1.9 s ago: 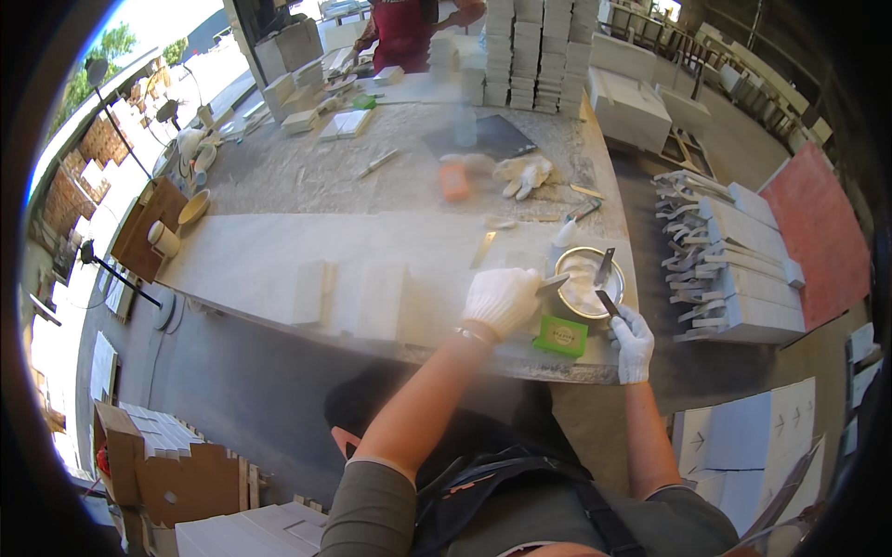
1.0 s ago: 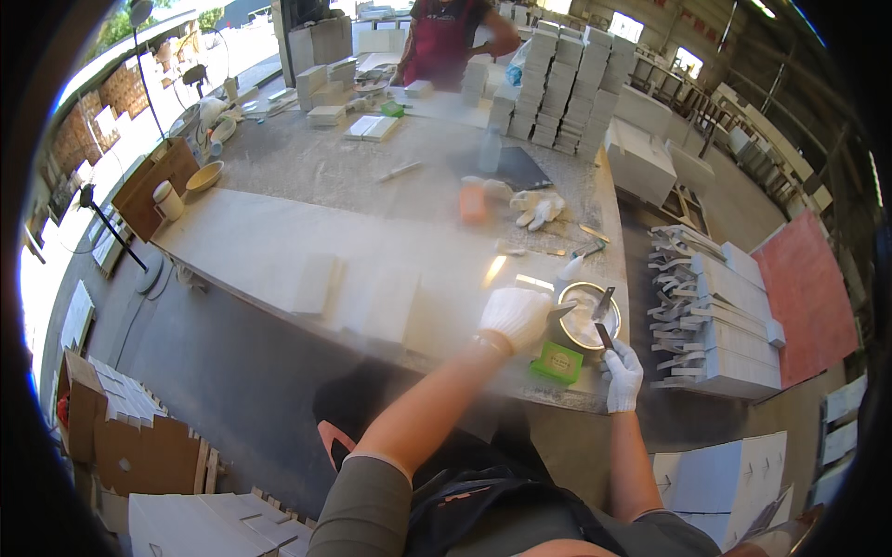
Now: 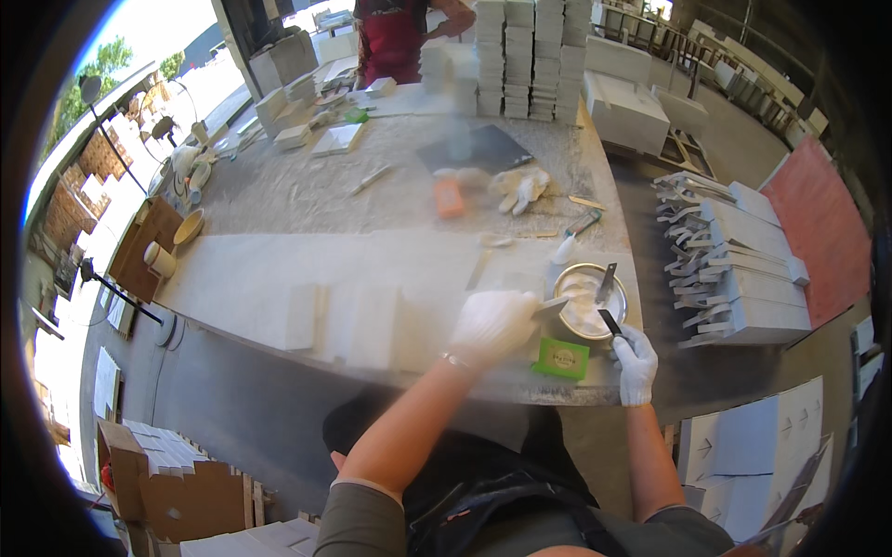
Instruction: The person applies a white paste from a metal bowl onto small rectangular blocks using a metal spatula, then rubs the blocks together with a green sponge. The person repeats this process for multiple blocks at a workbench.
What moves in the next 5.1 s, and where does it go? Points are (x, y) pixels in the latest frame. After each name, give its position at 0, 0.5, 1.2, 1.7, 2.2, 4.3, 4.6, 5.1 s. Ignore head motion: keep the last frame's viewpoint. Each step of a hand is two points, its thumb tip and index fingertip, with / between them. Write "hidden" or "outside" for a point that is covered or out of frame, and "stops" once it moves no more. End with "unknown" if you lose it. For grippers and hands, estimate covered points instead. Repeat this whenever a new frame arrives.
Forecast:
flat metal spatula blade: (610, 323) (608, 328) (607, 327) (607, 327) (615, 316) (630, 322) (636, 301) (558, 306)
left hand: (530, 318)/(520, 320) (528, 320)/(516, 323) (528, 320)/(516, 323) (527, 320)/(517, 322) (539, 320)/(536, 312) (516, 317)/(511, 314) stops
right hand: (619, 340)/(622, 326) (617, 344)/(620, 331) (615, 344)/(617, 332) (615, 345)/(617, 332) (621, 333)/(626, 315) (630, 333)/(628, 331) (642, 312)/(637, 309) (577, 307)/(562, 293)

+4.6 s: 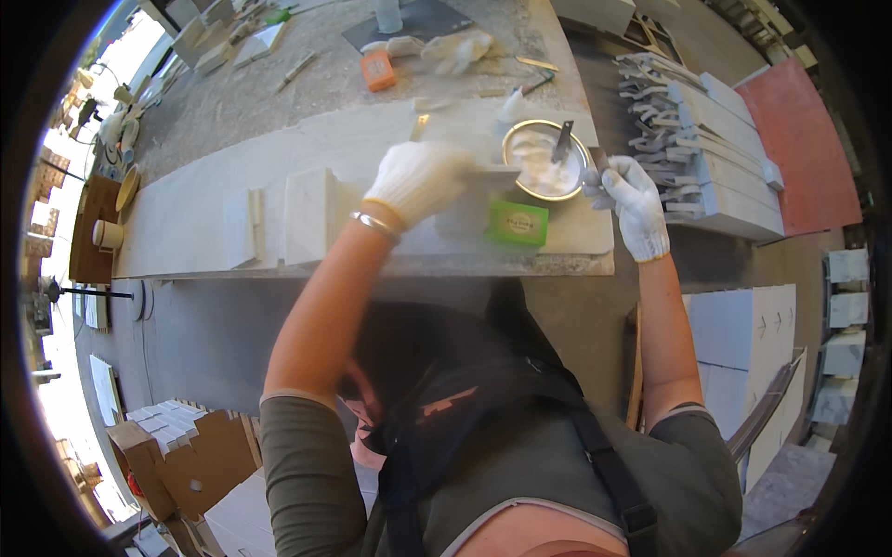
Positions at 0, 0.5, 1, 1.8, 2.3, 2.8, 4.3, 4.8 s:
white rectangular marble block: (481, 178) (484, 183) (480, 181) (480, 184) (486, 183) (488, 183) (480, 186) (478, 209)
flat metal spatula blade: (599, 162) (507, 164) (497, 165) (499, 179) (503, 175) (539, 161) (558, 185) (544, 204)
left hand: (457, 182)/(452, 178) (461, 190)/(458, 181) (460, 186)/(459, 177) (456, 188)/(462, 178) (461, 184)/(464, 172) (458, 182)/(466, 172) (451, 193)/(461, 180) (475, 244)/(473, 191)
right hand: (607, 174)/(601, 170) (529, 164)/(510, 149) (517, 171)/(497, 161) (524, 180)/(505, 168) (516, 194)/(498, 178) (564, 169)/(548, 152) (576, 198)/(569, 177) (561, 219)/(554, 200)

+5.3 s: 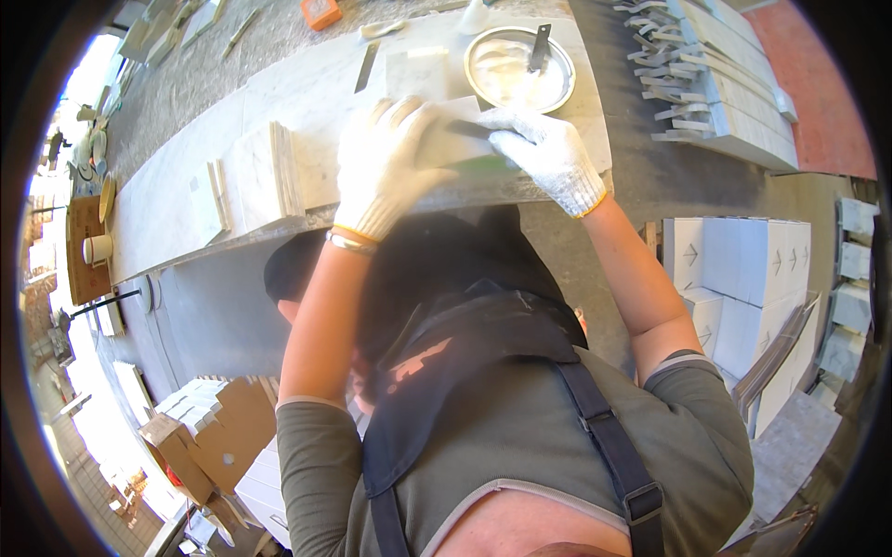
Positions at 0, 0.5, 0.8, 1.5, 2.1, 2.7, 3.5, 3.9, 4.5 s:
white rectangular marble block: (443, 135) (439, 131) (429, 122) (444, 171) (463, 173) (489, 210) (479, 201) (454, 198) (439, 210)
flat metal spatula blade: (471, 130) (472, 155) (538, 142) (503, 148) (505, 148) (535, 128) (558, 110) (556, 73) (532, 98)
left hand: (445, 173)/(435, 109) (444, 171)/(433, 110) (440, 161)/(416, 95) (472, 233)/(414, 146) (506, 227)/(422, 151) (476, 193)/(476, 169) (457, 179)/(460, 165) (440, 177)/(439, 165) (423, 187)/(425, 173)
right hand: (498, 142)/(486, 125) (501, 160)/(489, 144) (552, 166)/(544, 136) (478, 188)/(471, 113) (466, 200)/(460, 117) (507, 178)/(487, 115) (558, 125)/(538, 109) (571, 85)/(565, 70) (530, 117)/(524, 86)

